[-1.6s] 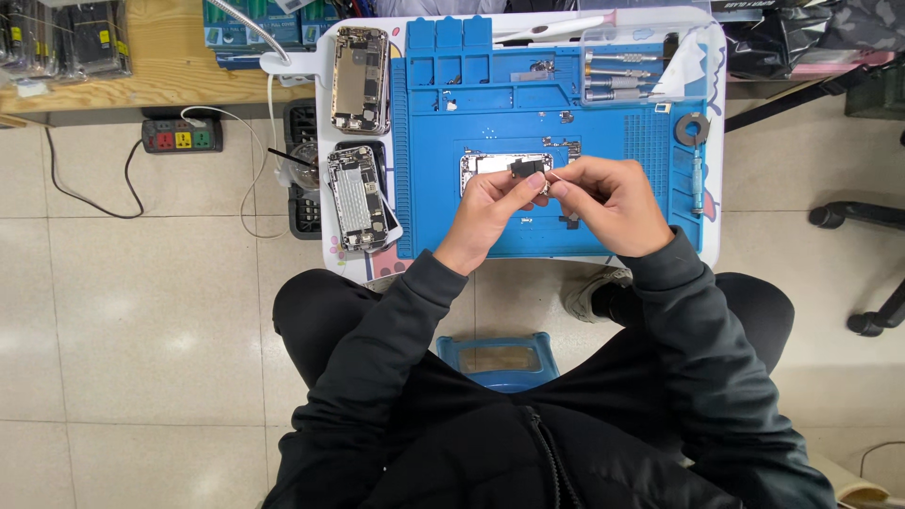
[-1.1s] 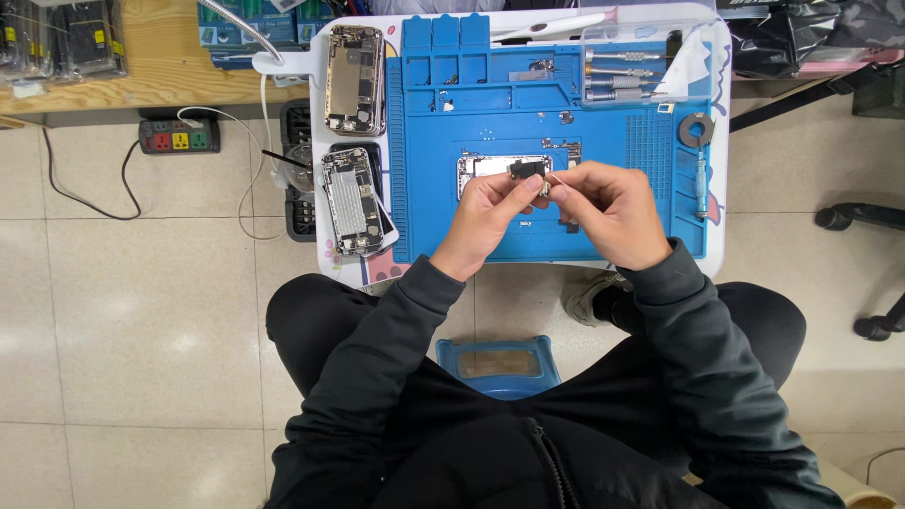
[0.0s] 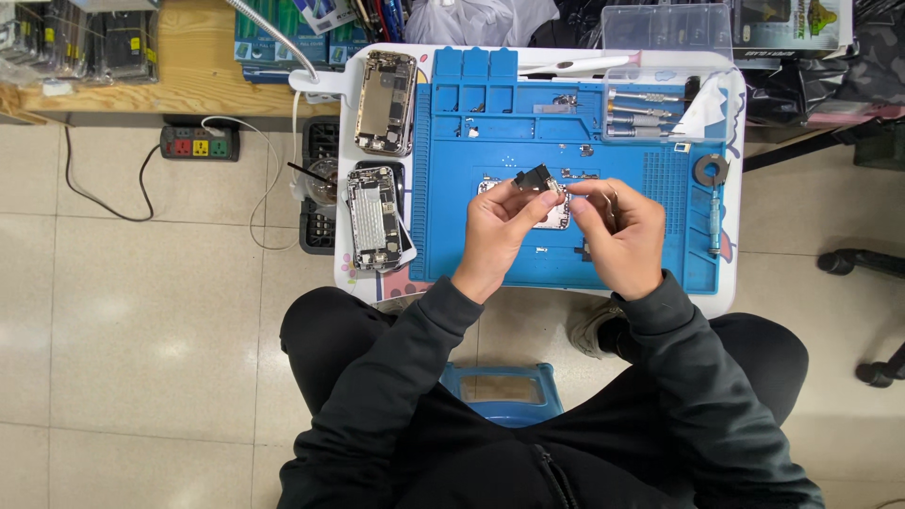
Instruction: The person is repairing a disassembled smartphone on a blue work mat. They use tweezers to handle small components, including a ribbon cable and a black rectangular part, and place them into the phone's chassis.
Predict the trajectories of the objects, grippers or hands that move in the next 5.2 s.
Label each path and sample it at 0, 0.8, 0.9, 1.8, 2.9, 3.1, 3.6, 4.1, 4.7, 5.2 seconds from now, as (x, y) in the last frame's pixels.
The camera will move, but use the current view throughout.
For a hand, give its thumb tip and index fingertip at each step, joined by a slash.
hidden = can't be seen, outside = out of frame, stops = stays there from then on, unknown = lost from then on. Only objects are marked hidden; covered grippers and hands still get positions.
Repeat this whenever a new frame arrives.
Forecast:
black rectangular phone part: (533, 178) (546, 144) (514, 123) (458, 113) (458, 117) stops
metal tweezers: (605, 206) (616, 198) (623, 199) (624, 203) (604, 206) (603, 207) (598, 210) stops
left hand: (557, 198)/(553, 183) (562, 153)/(564, 152) (523, 132)/(524, 130) (438, 107)/(456, 103) (416, 117)/(440, 122) (419, 114)/(442, 122) (437, 118)/(447, 124) (430, 107)/(446, 113) stops
right hand: (576, 200)/(571, 190) (586, 188)/(597, 155) (593, 191)/(606, 159) (590, 197)/(605, 163) (575, 204)/(584, 173) (573, 206)/(583, 173) (569, 207)/(578, 174) stops

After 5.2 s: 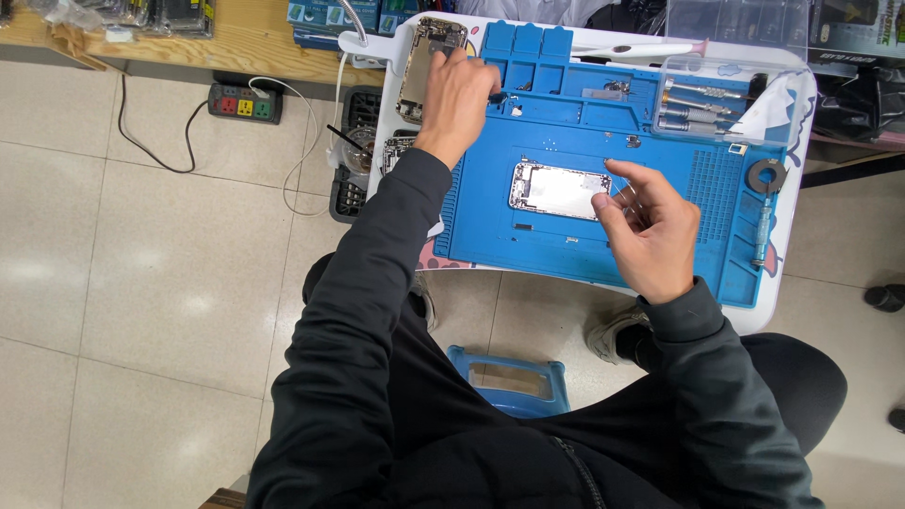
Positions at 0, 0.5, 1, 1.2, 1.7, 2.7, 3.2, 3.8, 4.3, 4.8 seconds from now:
empty silver phone chassis: (559, 191) (559, 191) (559, 191) (559, 191) (559, 191) (559, 191) (560, 191) (564, 192) (563, 197) (558, 265)
metal tweezers: (629, 204) (631, 206) (629, 205) (628, 206) (628, 207) (767, 219) (699, 233) (689, 200) (633, 191) (622, 211)
left hand: (471, 89)/(491, 94) (473, 93)/(492, 97) (479, 74)/(493, 83) (478, 92)/(494, 94) (467, 84)/(491, 86) (539, 190)/(534, 180) (536, 211)/(548, 166) (535, 211)/(551, 169) (536, 213)/(554, 173) (584, 252)/(596, 202)
right hand: (599, 198)/(612, 164) (597, 199)/(612, 164) (598, 200)/(611, 164) (597, 200)/(609, 164) (597, 202)/(609, 167) (739, 197)/(734, 188) (688, 234)/(690, 221) (683, 197)/(678, 193) (613, 196)/(618, 197) (591, 214)/(589, 212)

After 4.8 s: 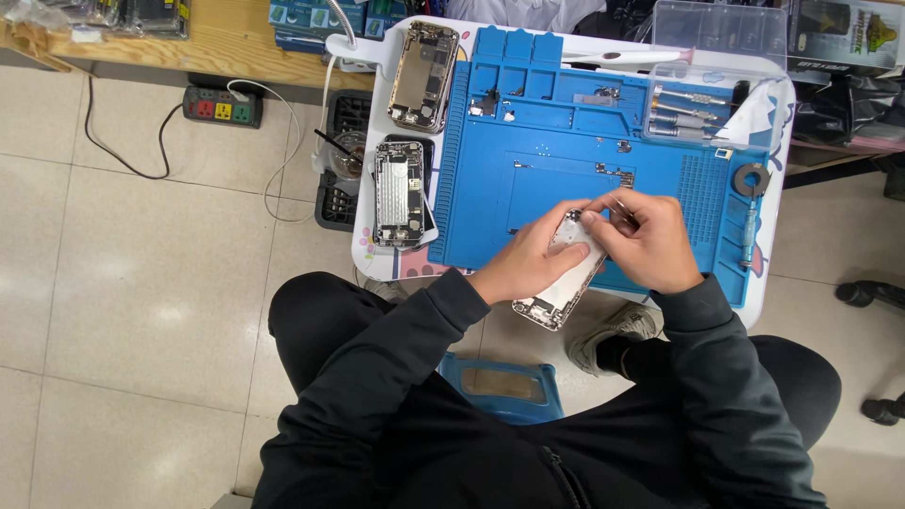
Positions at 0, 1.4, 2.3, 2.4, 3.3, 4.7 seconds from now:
empty silver phone chassis: (561, 270) (547, 244) (546, 245) (544, 244) (539, 251) (534, 254)
metal tweezers: (624, 215) (605, 208) (606, 210) (605, 211) (598, 214) (600, 223)
left hand: (588, 257)/(598, 207) (561, 211)/(565, 188) (565, 213)/(571, 190) (567, 215)/(571, 193) (570, 227)/(574, 203) (567, 230)/(576, 208)
right hand: (593, 219)/(591, 216) (591, 196)/(575, 195) (593, 205)/(580, 206) (593, 205)/(580, 207) (591, 216)/(579, 221) (593, 224)/(580, 230)

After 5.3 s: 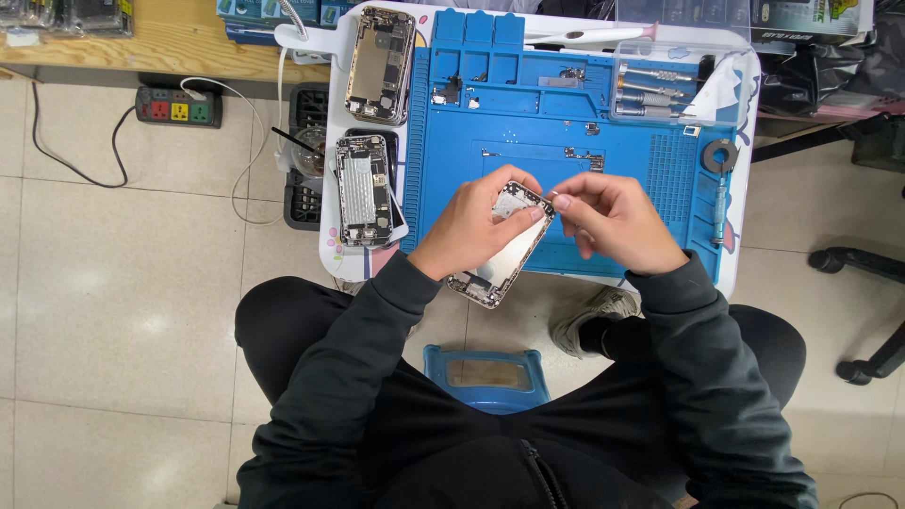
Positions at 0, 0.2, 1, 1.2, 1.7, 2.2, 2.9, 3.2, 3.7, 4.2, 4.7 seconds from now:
empty silver phone chassis: (502, 245) (504, 235) (506, 232) (506, 233) (479, 208) (506, 168) (507, 182) stops
metal tweezers: (568, 201) (587, 185) (576, 208) (576, 208) (638, 187) (704, 206) (624, 190) (584, 196) (569, 201) (575, 182) (580, 187)
small ribbon cable: hidden hidden (544, 189) (543, 189) (594, 159) (655, 167) (579, 156) (552, 175) (527, 173) (536, 165) (553, 169)
left hand: (532, 209)/(540, 188) (532, 201)/(536, 179) (531, 194)/(533, 174) (530, 196)/(532, 174) (476, 176)/(471, 144) (531, 145)/(535, 137) (557, 162)/(566, 159) (546, 187)/(555, 167) (517, 171)/(527, 159) (527, 174)/(534, 154) (546, 188)/(549, 159)
right hand: (556, 199)/(545, 201) (579, 190)/(587, 174) (559, 189)/(550, 189) (561, 190)/(550, 191) (621, 181)/(630, 170) (679, 190)/(690, 183) (619, 179)/(616, 180) (581, 188)/(568, 187) (555, 191)/(555, 176) (576, 176)/(563, 170) (567, 184)/(558, 173)

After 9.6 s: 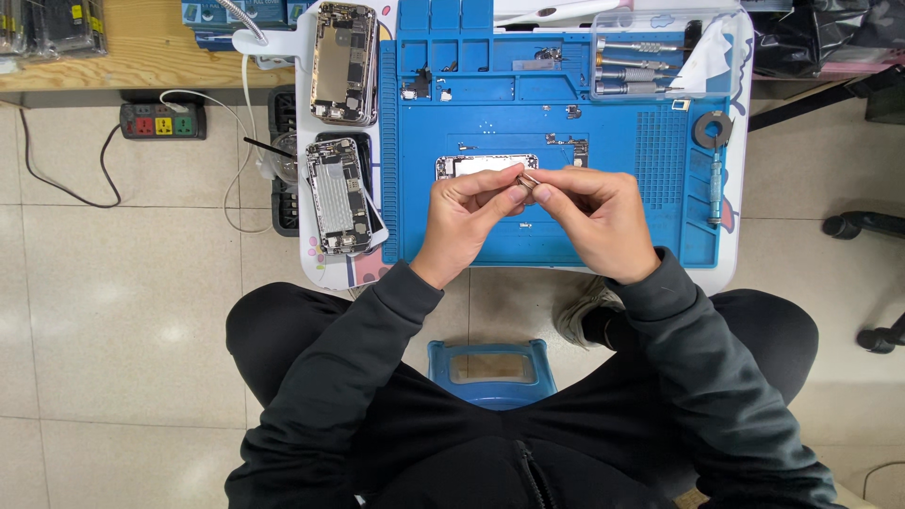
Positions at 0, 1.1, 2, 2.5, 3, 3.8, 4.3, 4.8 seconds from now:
left hand: (522, 193)/(522, 163) (531, 191)/(532, 171) (530, 195)/(531, 176) (530, 197)/(531, 181) (528, 196)/(531, 179) (526, 193)/(529, 175) stops

